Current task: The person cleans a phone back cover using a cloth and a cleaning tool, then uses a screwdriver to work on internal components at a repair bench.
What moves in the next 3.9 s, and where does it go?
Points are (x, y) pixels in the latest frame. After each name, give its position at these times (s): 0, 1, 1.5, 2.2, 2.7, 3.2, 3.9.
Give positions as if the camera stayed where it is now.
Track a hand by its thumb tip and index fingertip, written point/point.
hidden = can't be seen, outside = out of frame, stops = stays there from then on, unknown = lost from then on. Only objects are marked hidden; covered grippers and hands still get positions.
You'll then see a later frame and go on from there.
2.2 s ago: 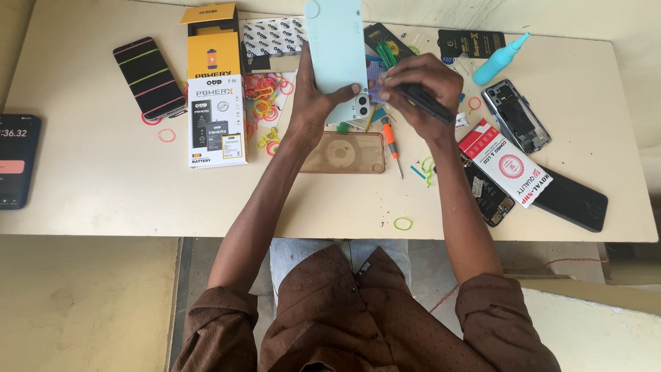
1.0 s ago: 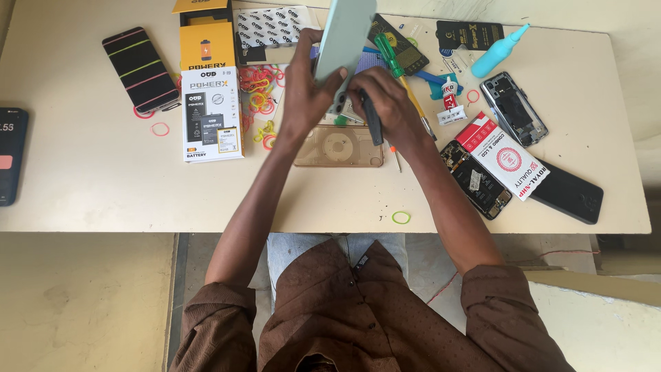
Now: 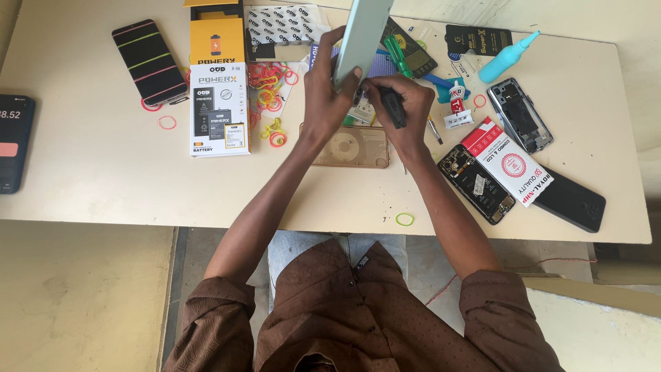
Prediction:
light blue smartphone: (362, 43) (366, 55) (349, 51) (378, 51) (374, 59) (359, 72) (336, 45)
dark grey handled blade tool: (393, 106) (380, 127) (394, 104) (395, 101) (379, 136) (378, 134) (386, 127)
left hand: (355, 71)/(343, 31) (356, 77)/(354, 41) (350, 63)/(333, 27) (370, 81)/(366, 59) (363, 82)/(363, 48) (351, 74)/(343, 49) (329, 50)/(316, 28)
right hand: (366, 86)/(368, 81) (368, 105)/(369, 101) (365, 81)/(369, 75) (370, 85)/(375, 85) (367, 110)/(368, 105) (364, 111)/(367, 109) (367, 118)/(371, 109)

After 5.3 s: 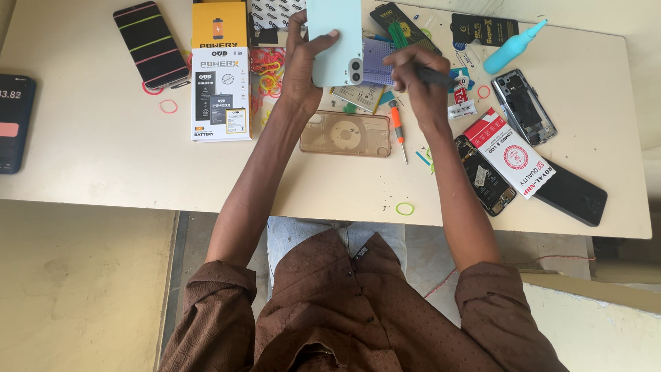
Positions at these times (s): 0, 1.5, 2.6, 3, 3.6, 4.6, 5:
light blue smartphone: (336, 36) (340, 58) (364, 96) (356, 91) (357, 96) (325, 112) (363, 103)
dark grey handled blade tool: (432, 76) (422, 70) (441, 57) (447, 63) (418, 76) (421, 115) (427, 84)
left hand: (336, 36)/(318, 9) (282, 29)/(341, 7) (354, 44)/(404, 57) (345, 31)/(385, 36) (350, 40)/(388, 42) (353, 63)/(371, 88) (359, 52)/(390, 50)
right hand: (395, 56)/(389, 66) (402, 59)/(399, 45) (412, 40)/(414, 25) (418, 46)/(422, 30) (389, 61)/(397, 47) (388, 101)/(383, 94) (399, 66)/(404, 53)

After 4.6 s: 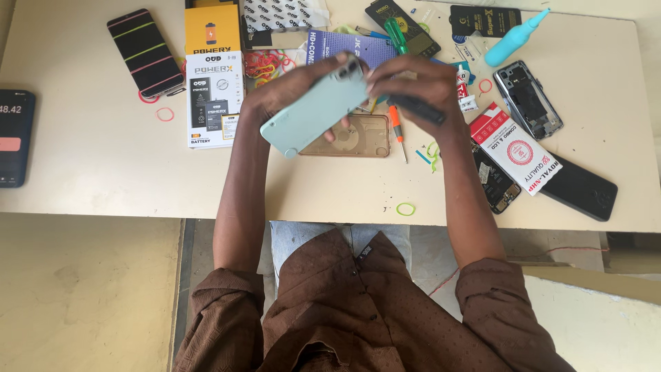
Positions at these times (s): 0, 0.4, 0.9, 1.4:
light blue smartphone: (315, 106) (353, 95) (366, 96) (367, 96)
dark grey handled blade tool: (413, 105) (418, 73) (416, 71) (410, 76)
left hand: (341, 54)/(361, 79) (346, 43)/(378, 39) stops
right hand: (378, 92)/(372, 85) (388, 55)/(393, 41) (384, 54)/(392, 39) (379, 57)/(388, 41)

